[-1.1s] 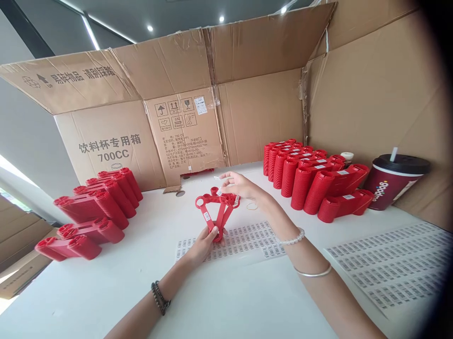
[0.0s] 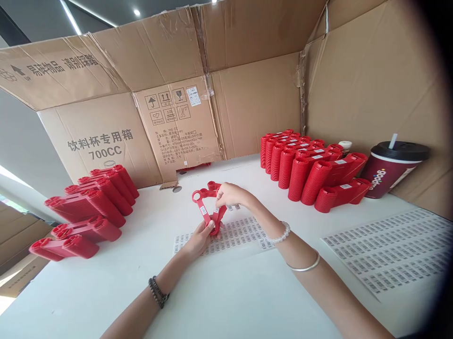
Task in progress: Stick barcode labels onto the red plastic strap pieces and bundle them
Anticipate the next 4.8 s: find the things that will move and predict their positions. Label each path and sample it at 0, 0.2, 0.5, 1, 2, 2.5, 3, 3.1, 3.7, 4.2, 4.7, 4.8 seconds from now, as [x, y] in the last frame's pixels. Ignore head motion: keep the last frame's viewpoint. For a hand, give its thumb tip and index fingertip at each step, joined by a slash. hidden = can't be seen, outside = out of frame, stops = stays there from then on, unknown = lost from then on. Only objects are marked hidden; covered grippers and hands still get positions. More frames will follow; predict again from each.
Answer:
bundle of red plastic straps: [212, 215] [212, 214] [212, 214] [211, 213] [213, 211] [208, 211] [206, 211] stops
right hand: [220, 208]/[220, 208] [220, 208]/[220, 209] [220, 208]/[220, 208] [222, 208]/[220, 207] [213, 199]/[219, 196] [216, 202]/[212, 188] unknown

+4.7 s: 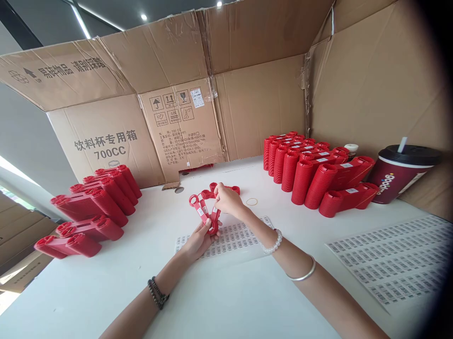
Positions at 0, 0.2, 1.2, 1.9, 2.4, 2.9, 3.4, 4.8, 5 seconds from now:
left hand: [212, 219]/[217, 221] [211, 217]/[217, 220] [217, 224]/[224, 229] [213, 220]/[218, 222] stops
right hand: [221, 204]/[215, 195] [219, 202]/[210, 193] [218, 192]/[217, 192] [219, 201]/[210, 190] [221, 204]/[211, 194] [220, 204]/[211, 194] [222, 202]/[213, 195] [274, 245]/[267, 243] [273, 243]/[255, 228]

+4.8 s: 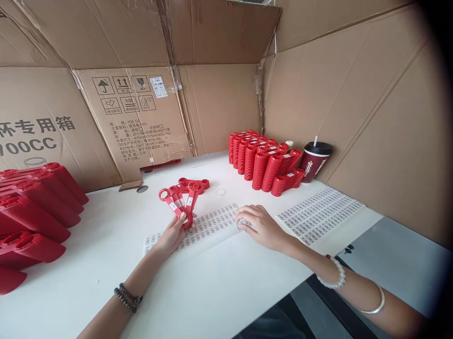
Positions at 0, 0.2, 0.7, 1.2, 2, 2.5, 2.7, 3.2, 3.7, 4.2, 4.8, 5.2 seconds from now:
left hand: [188, 212]/[191, 213] [188, 212]/[191, 214] [187, 212]/[192, 215] [188, 213]/[191, 214] [186, 213]/[191, 216] [186, 212]/[191, 215] [187, 213]/[192, 215] [194, 218]/[198, 221] [184, 212]/[188, 214] stops
right hand: [241, 225]/[235, 224] [240, 224]/[225, 215] [252, 226]/[235, 217] [246, 221]/[227, 202] [213, 136]/[209, 132] [193, 177]/[194, 160] [193, 184]/[193, 171] [184, 177]/[182, 166] [192, 198]/[191, 200] stops

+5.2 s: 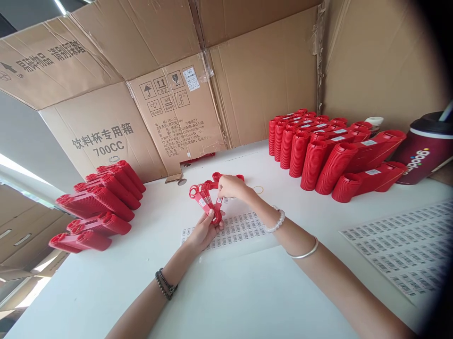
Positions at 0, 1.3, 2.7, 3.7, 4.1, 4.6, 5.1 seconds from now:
left hand: [215, 208]/[219, 211] [221, 218]/[229, 222] [220, 216]/[227, 219] [216, 210]/[221, 211] [215, 211]/[221, 212] [216, 211]/[222, 212] [221, 218]/[229, 213]
right hand: [224, 198]/[222, 196] [219, 185]/[225, 191] [215, 178]/[215, 175] [223, 201]/[218, 189] [224, 202]/[220, 191] [225, 195]/[221, 169] [222, 191]/[223, 185]

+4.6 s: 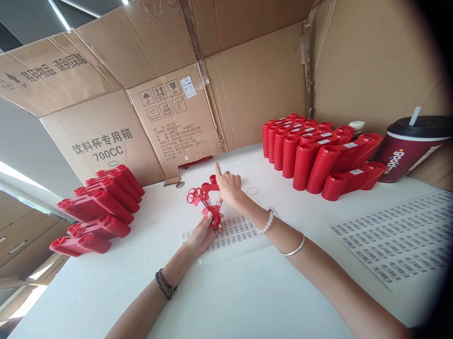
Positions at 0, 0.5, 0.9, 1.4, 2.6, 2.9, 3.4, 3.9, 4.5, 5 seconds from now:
bundle of red plastic straps: [207, 205] [212, 205] [210, 204] [212, 214] [176, 204] stops
bundle of red plastic straps: hidden hidden hidden hidden [220, 189] [222, 187] [219, 189] [217, 194] [210, 194] [204, 215]
white barcode label: hidden hidden hidden hidden [238, 139] [247, 134] [236, 150] [236, 152] [209, 180] [196, 208]
left hand: [213, 211]/[219, 212] [218, 217]/[225, 213] [210, 212]/[220, 206] [213, 216]/[218, 212] [214, 189]/[218, 186] [212, 189]/[217, 190] [212, 191]/[216, 192] [216, 198]/[216, 194] [206, 205]/[212, 203] [201, 224]/[210, 226]
right hand: [221, 196]/[218, 171] [219, 192]/[219, 187] [205, 168]/[215, 164] [195, 185]/[203, 170] [243, 124]/[249, 118] [252, 118]/[259, 113] [235, 136]/[243, 131] [234, 137]/[241, 133] [206, 174]/[208, 145] [197, 202]/[180, 175]

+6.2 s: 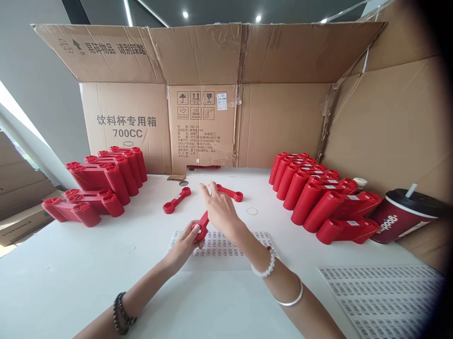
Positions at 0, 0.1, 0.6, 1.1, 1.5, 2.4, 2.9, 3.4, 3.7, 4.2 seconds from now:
bundle of red plastic straps: [204, 221] [203, 217] [209, 215] [204, 221] [204, 220] [241, 211] stops
white barcode label: [210, 210] [210, 209] [211, 205] [207, 213] [205, 213] [241, 208] [240, 210] [238, 209] stops
left hand: [198, 222]/[205, 228] [198, 220]/[203, 226] [201, 224]/[205, 231] [200, 223]/[204, 229] [198, 223]/[203, 229] [235, 216]/[233, 223] [234, 218]/[232, 225] [233, 218]/[232, 224] [233, 217]/[232, 223] [234, 223]/[233, 230]
right hand: [215, 204]/[199, 186] [215, 201]/[199, 183] [210, 200]/[209, 175] [208, 208]/[202, 187] [209, 208]/[202, 189] [266, 228]/[260, 222] [283, 257]/[282, 262] [251, 203]/[252, 204] [243, 198]/[243, 189] [249, 190]/[248, 175]

